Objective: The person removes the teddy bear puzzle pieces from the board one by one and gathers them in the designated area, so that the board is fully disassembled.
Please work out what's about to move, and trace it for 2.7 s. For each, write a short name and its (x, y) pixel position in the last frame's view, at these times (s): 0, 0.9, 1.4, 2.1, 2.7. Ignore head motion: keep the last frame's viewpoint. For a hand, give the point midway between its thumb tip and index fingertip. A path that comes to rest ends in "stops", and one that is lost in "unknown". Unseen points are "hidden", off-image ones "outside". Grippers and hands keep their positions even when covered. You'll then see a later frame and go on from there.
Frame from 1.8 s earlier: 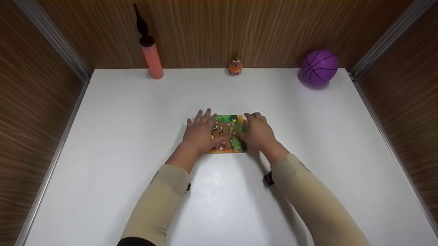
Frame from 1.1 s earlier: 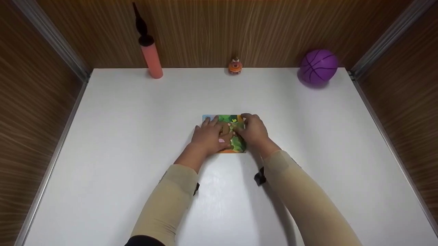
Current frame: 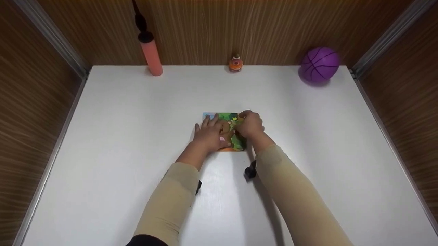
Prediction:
green corner puzzle piece with yellow butterfly: (235, 120) (235, 119) (235, 120) (238, 116) (251, 110)
right hand: (242, 120) (241, 120) (242, 119) (246, 115) (259, 108)

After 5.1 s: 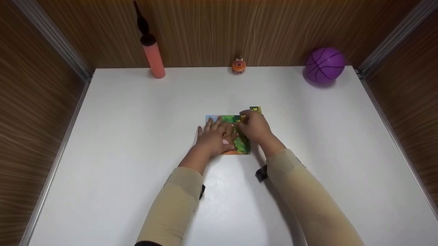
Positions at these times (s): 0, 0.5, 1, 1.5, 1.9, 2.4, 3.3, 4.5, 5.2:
green and brown puzzle piece with bear's head top: (227, 120) (227, 120) (227, 120) (227, 120) (227, 120) (228, 121) (240, 112) (274, 110) (277, 110)
left hand: (235, 132) (234, 132) (229, 130) (224, 126) stops
right hand: (242, 117) (236, 123) (238, 122) (238, 122) (238, 123) (239, 121) (251, 112) (288, 109) (290, 109)

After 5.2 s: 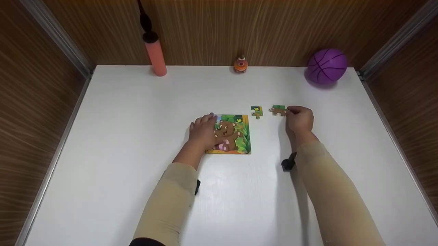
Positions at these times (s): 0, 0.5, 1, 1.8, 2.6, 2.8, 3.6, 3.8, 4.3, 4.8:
right hand: (291, 109) (290, 110) (291, 109) (273, 111) (239, 117) (230, 122) (224, 123) stops

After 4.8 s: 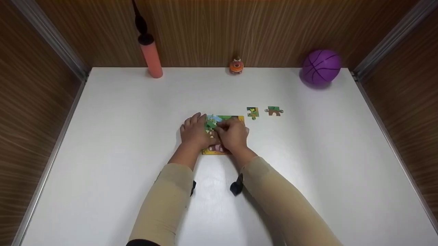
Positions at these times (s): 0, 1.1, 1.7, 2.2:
blue sky and green corner puzzle piece: (214, 121) (214, 121) (233, 116) (258, 113)
right hand: (221, 124) (223, 123) (242, 117) (267, 111)

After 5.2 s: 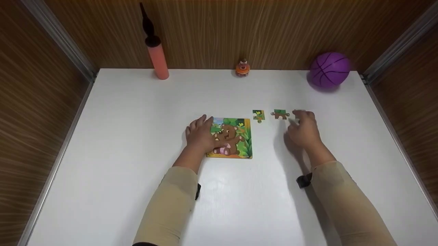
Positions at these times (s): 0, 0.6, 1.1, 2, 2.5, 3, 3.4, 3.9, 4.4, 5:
brown and green edge puzzle piece with bear's paw: (242, 137) (242, 137) (242, 137) (242, 137) (242, 137) (242, 137) (242, 137) (242, 136) (243, 136) (254, 133)
right hand: (296, 118) (260, 129) (249, 136) (249, 136) (249, 136) (249, 136) (249, 136) (250, 135) (250, 135) (262, 130)

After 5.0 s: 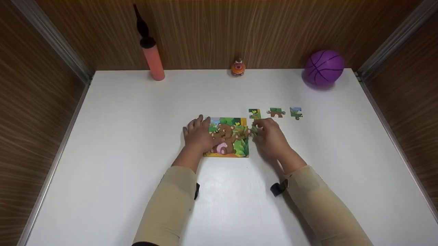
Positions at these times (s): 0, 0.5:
brown and green edge puzzle piece with bear's paw: (250, 132) (273, 126)
right hand: (258, 128) (280, 120)

